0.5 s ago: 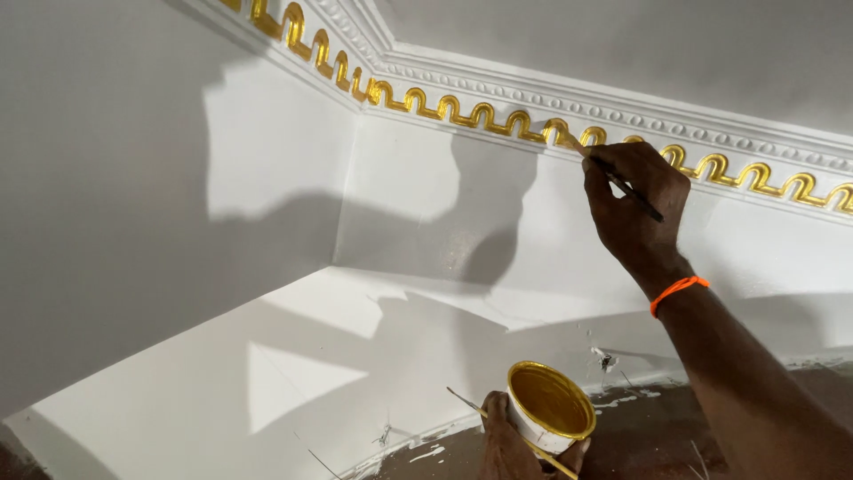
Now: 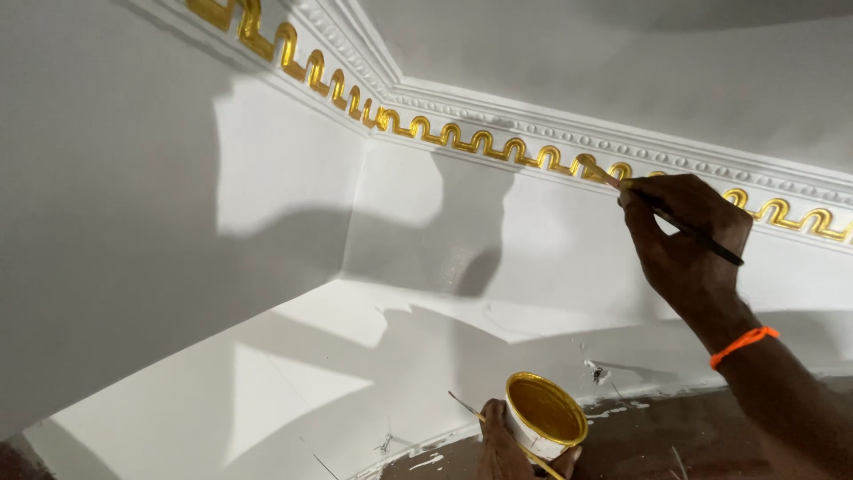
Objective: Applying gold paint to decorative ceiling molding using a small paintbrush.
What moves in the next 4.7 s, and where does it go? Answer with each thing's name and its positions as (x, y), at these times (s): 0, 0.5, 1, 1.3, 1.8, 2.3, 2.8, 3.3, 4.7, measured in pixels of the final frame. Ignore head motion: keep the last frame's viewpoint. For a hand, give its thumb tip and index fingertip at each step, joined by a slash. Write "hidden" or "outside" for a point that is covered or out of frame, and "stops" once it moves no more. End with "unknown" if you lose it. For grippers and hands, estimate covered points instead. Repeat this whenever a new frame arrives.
white cup of gold paint: hidden (532, 297) (522, 254) (518, 256) stops
black-handled paintbrush: (660, 211) (820, 291) (699, 239) (633, 220) (618, 219) (591, 208) (592, 206) (589, 201) (625, 215)
thin yellow paintbrush: hidden (501, 317) (493, 267) (490, 270) stops
right hand: (628, 198)/(630, 187) (769, 277)/(778, 249) (661, 224)/(669, 203) (609, 209)/(613, 193) (594, 204)/(598, 192) (572, 198)/(572, 181) (575, 193)/(575, 179) (573, 188)/(577, 181) (608, 206)/(613, 195)

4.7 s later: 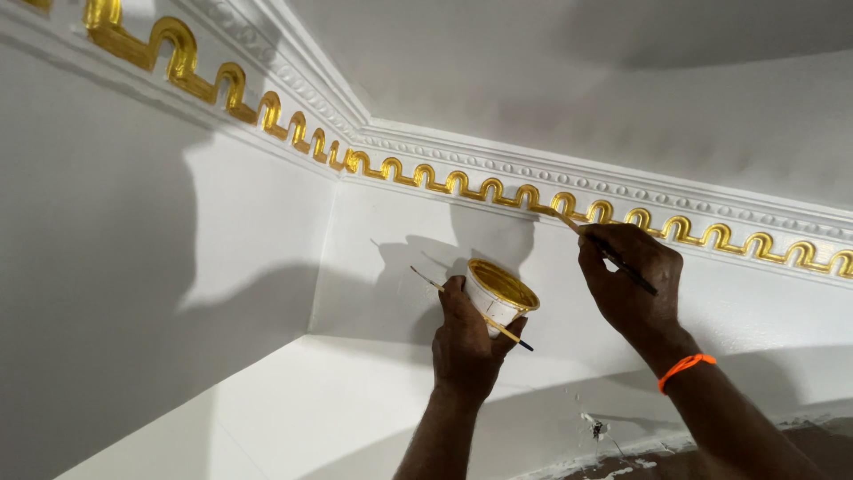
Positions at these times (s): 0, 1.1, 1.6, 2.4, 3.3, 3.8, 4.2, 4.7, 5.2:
black-handled paintbrush: (601, 248) (604, 251) (616, 253) (612, 240) (636, 267) (634, 259) (643, 259) (669, 262) (660, 255)
right hand: (585, 241)/(588, 230) (583, 239)/(584, 231) (594, 240)/(596, 224) (598, 228)/(600, 222) (614, 255)/(616, 240) (610, 250)/(614, 236) (620, 251)/(624, 237) (643, 251)/(647, 237) (634, 235)/(640, 227)

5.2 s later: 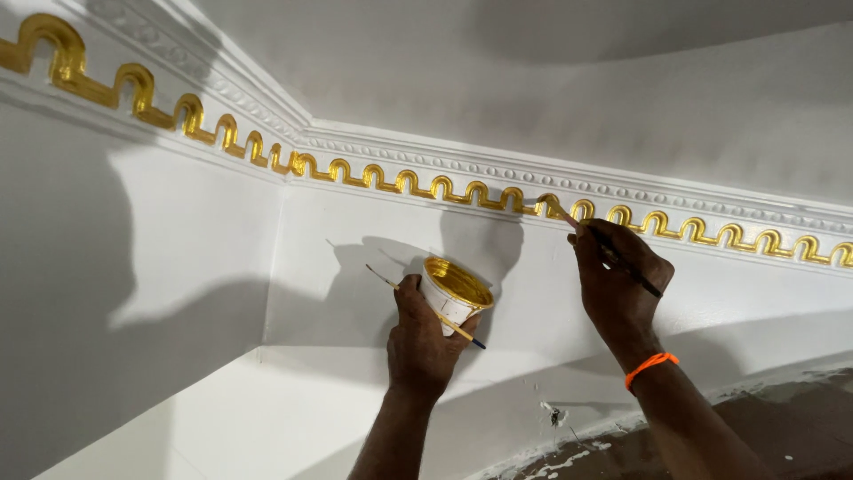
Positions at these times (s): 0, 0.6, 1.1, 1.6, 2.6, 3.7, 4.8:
black-handled paintbrush: (604, 248) (597, 253) (633, 254) (503, 240) (510, 247) (631, 250) (619, 248)
right hand: (579, 230)/(585, 222) (577, 238)/(579, 228) (598, 236)/(596, 227) (480, 262)/(480, 267) (501, 266)/(494, 262) (616, 229)/(613, 220) (599, 230)/(600, 220)

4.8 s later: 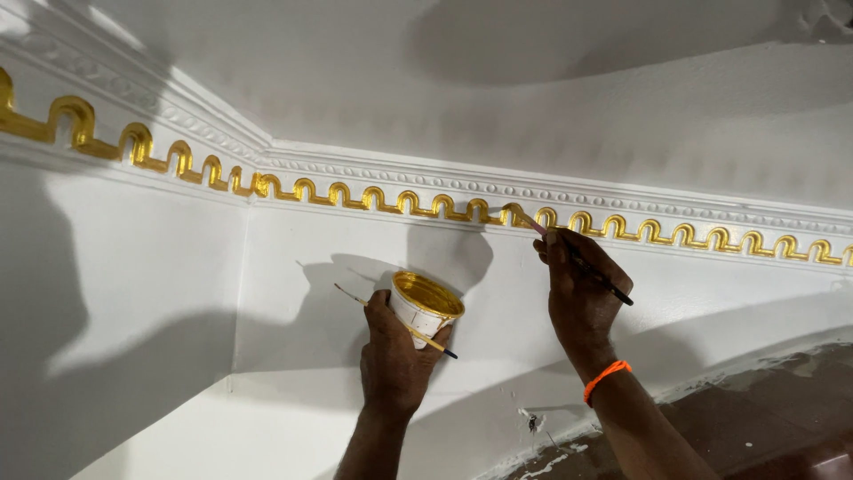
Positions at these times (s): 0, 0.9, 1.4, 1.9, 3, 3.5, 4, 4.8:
black-handled paintbrush: (570, 255) (566, 254) (569, 262) (561, 256) (573, 264) (585, 263) (598, 264) (598, 263)
right hand: (552, 239)/(552, 229) (544, 242)/(546, 230) (547, 251)/(550, 240) (544, 245)/(546, 235) (554, 252)/(554, 244) (568, 250)/(566, 247) (582, 250)/(582, 246) (577, 246)/(581, 235)

